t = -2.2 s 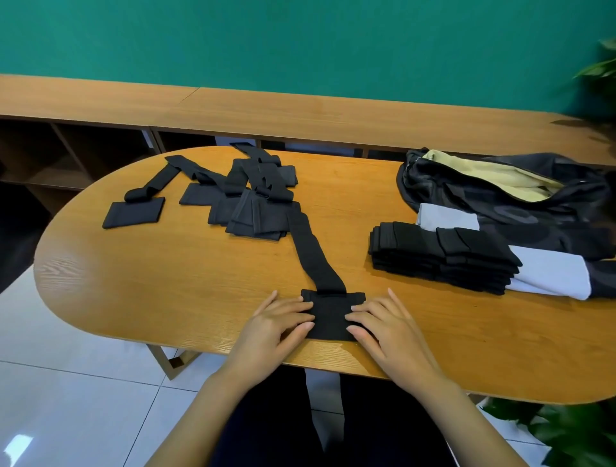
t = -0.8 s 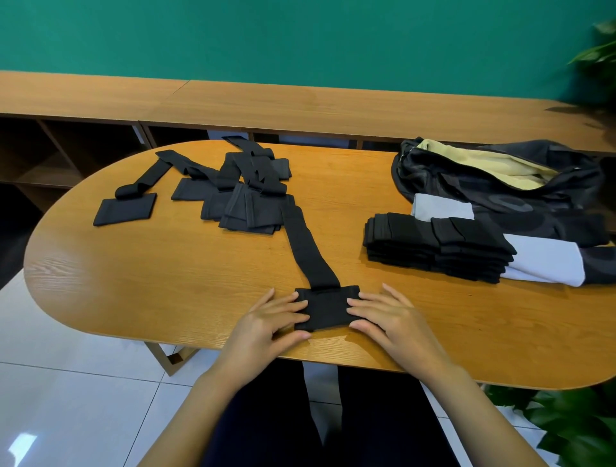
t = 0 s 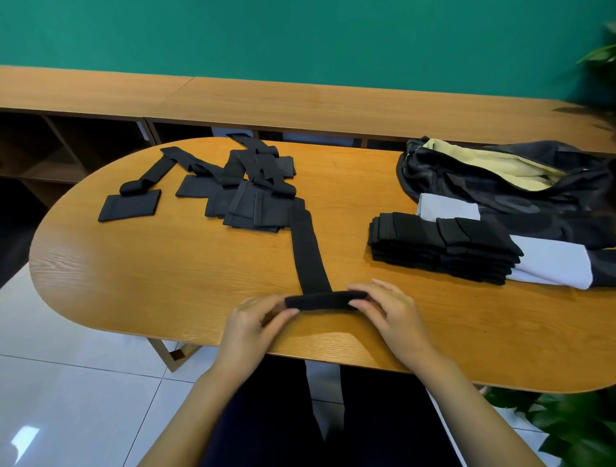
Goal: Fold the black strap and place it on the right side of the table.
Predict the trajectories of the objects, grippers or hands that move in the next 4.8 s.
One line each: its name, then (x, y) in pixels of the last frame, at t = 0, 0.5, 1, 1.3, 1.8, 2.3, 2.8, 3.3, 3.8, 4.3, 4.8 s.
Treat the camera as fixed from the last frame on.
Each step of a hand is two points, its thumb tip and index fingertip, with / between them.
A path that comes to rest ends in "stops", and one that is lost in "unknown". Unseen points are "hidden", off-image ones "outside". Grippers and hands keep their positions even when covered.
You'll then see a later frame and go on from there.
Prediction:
black strap with wide pad: (325, 299) (305, 286) (300, 284) (328, 296) (335, 302) (344, 305) (341, 306) (338, 303) (339, 304) (337, 294) (332, 299)
left hand: (298, 307)/(300, 300) (280, 286)/(265, 254) (288, 243)/(281, 221) (292, 240)/(279, 218) (323, 275)/(321, 245) (336, 336)/(335, 293) (330, 334)/(331, 298) (322, 321)/(325, 303) (319, 326)/(319, 305) (314, 295)/(313, 280) (310, 286)/(297, 259)
right hand: (354, 301)/(345, 281) (323, 275)/(329, 251) (294, 283)/(299, 254) (325, 295)/(328, 263) (336, 301)/(333, 267) (353, 336)/(347, 293) (354, 336)/(346, 296) (355, 331)/(348, 297) (365, 309)/(361, 298) (364, 284)/(363, 282) (352, 283)/(361, 272)

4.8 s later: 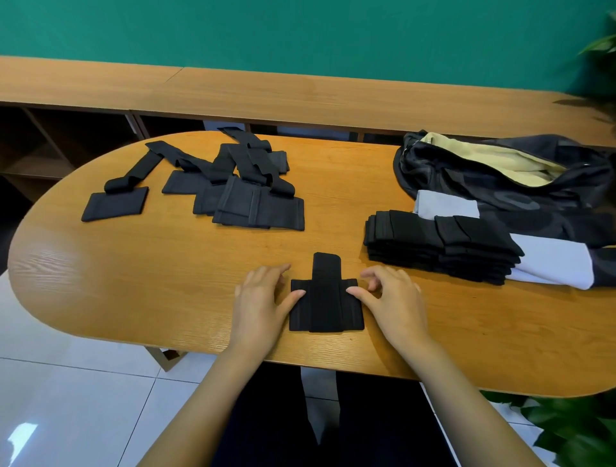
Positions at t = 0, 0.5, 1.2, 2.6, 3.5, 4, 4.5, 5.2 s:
black strap with wide pad: (326, 302) (326, 302) (326, 303) (332, 302) (327, 290) (331, 292) (376, 225) (407, 227)
left hand: (303, 289)/(290, 261) (318, 289)/(319, 264) (319, 315)/(317, 273) (314, 314)/(316, 285) (324, 319)/(322, 275) (323, 309)/(322, 281) (356, 224)/(362, 207) (389, 234)/(392, 215)
right hand: (347, 286)/(357, 273) (332, 315)/(335, 272) (337, 332)/(334, 281) (360, 302)/(352, 288) (335, 311)/(328, 276) (349, 304)/(339, 277) (409, 228)/(395, 206) (436, 234)/(424, 220)

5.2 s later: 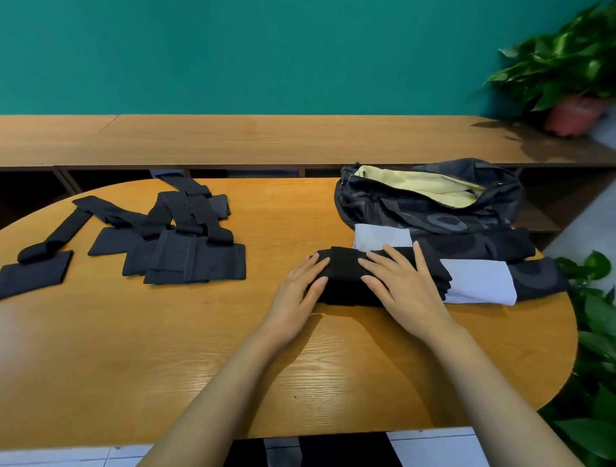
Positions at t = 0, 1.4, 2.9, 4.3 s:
black strap with wide pad: (218, 261) (240, 256) (253, 291) (270, 366)
black strap with wide pad: (173, 256) (173, 256) (201, 280) (213, 279)
left hand: (324, 277)/(327, 256) (173, 252)/(168, 236) (209, 296)/(210, 274) (250, 407)/(261, 362)
right hand: (365, 274)/(358, 256) (205, 276)/(227, 253) (247, 313)/(248, 278) (286, 399)/(280, 351)

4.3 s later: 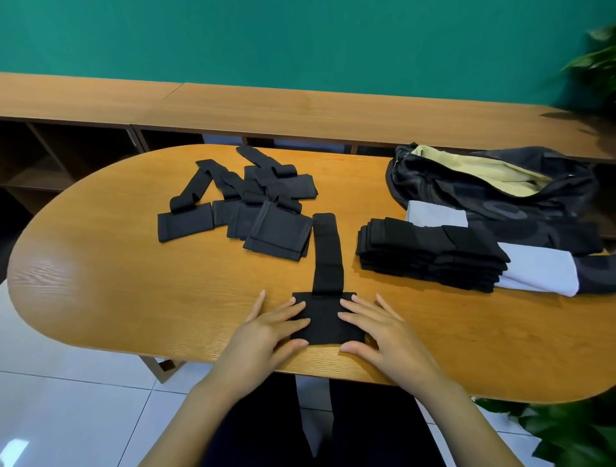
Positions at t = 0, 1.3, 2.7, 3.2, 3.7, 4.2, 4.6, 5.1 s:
black strap with wide pad: (325, 314) (329, 315) (321, 309) (325, 318) (330, 322) (334, 325) (334, 323) (329, 325)
left hand: (309, 343)/(313, 313) (308, 341)/(312, 314) (307, 293)/(306, 270) (306, 268)/(293, 243) (319, 326)/(319, 287) (324, 357)/(325, 313) (321, 352)/(323, 316) (305, 340)/(311, 315)
right hand: (338, 345)/(331, 306) (362, 329)/(349, 313) (329, 312)/(328, 277) (330, 328)/(327, 291) (338, 342)/(335, 298) (347, 355)/(339, 310) (354, 347)/(340, 315) (358, 342)/(344, 317)

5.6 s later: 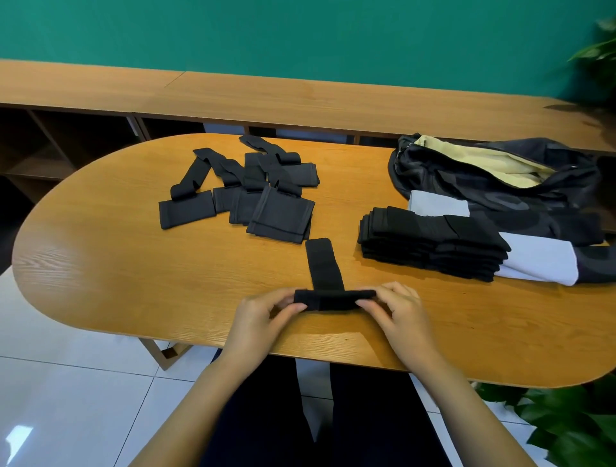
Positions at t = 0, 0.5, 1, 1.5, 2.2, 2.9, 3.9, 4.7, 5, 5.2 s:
black strap with wide pad: (333, 299) (329, 302) (327, 305) (329, 307) (330, 292) (324, 277) (389, 298) (475, 301) (464, 299) (464, 299)
left hand: (303, 307)/(305, 290) (304, 302)/(289, 262) (330, 326)/(327, 284) (329, 329)/(328, 288) (309, 305)/(309, 286) (312, 300)/(308, 265) (377, 309)/(381, 296) (376, 282)/(378, 267) (290, 259)/(291, 242) (271, 252)/(267, 229)
right hand: (359, 300)/(354, 293) (351, 290)/(355, 275) (340, 315)/(331, 284) (337, 339)/(330, 290) (354, 292)/(346, 277) (335, 290)/(343, 249) (404, 298)/(396, 300) (419, 296)/(418, 281) (321, 278)/(324, 256) (286, 259)/(290, 232)

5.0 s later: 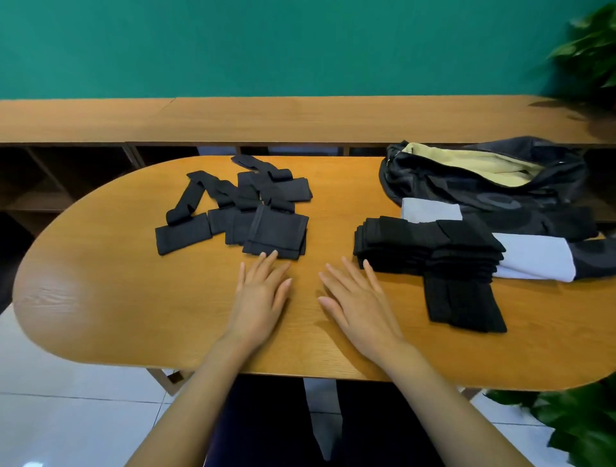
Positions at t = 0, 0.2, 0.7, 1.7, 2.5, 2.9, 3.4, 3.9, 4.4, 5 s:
black strap with wide pad: (277, 230) (277, 230) (281, 232) (312, 300) (324, 319) (324, 318) (329, 320) (332, 318) (331, 316) (330, 322)
left hand: (287, 277)/(287, 259) (268, 271)/(262, 248) (267, 265)/(258, 245) (308, 327)/(303, 289) (310, 344)/(312, 326) (310, 349)/(312, 320) (309, 341)/(309, 312) (303, 325)/(299, 295) (303, 310)/(291, 277) (333, 356)/(325, 300)
right hand: (318, 294)/(320, 271) (282, 277)/(285, 249) (284, 270)/(293, 241) (328, 327)/(321, 292) (343, 346)/(336, 321) (348, 333)/(341, 326) (360, 334)/(350, 317) (362, 312)/(357, 292) (350, 307)/(358, 289) (345, 332)/(334, 299)

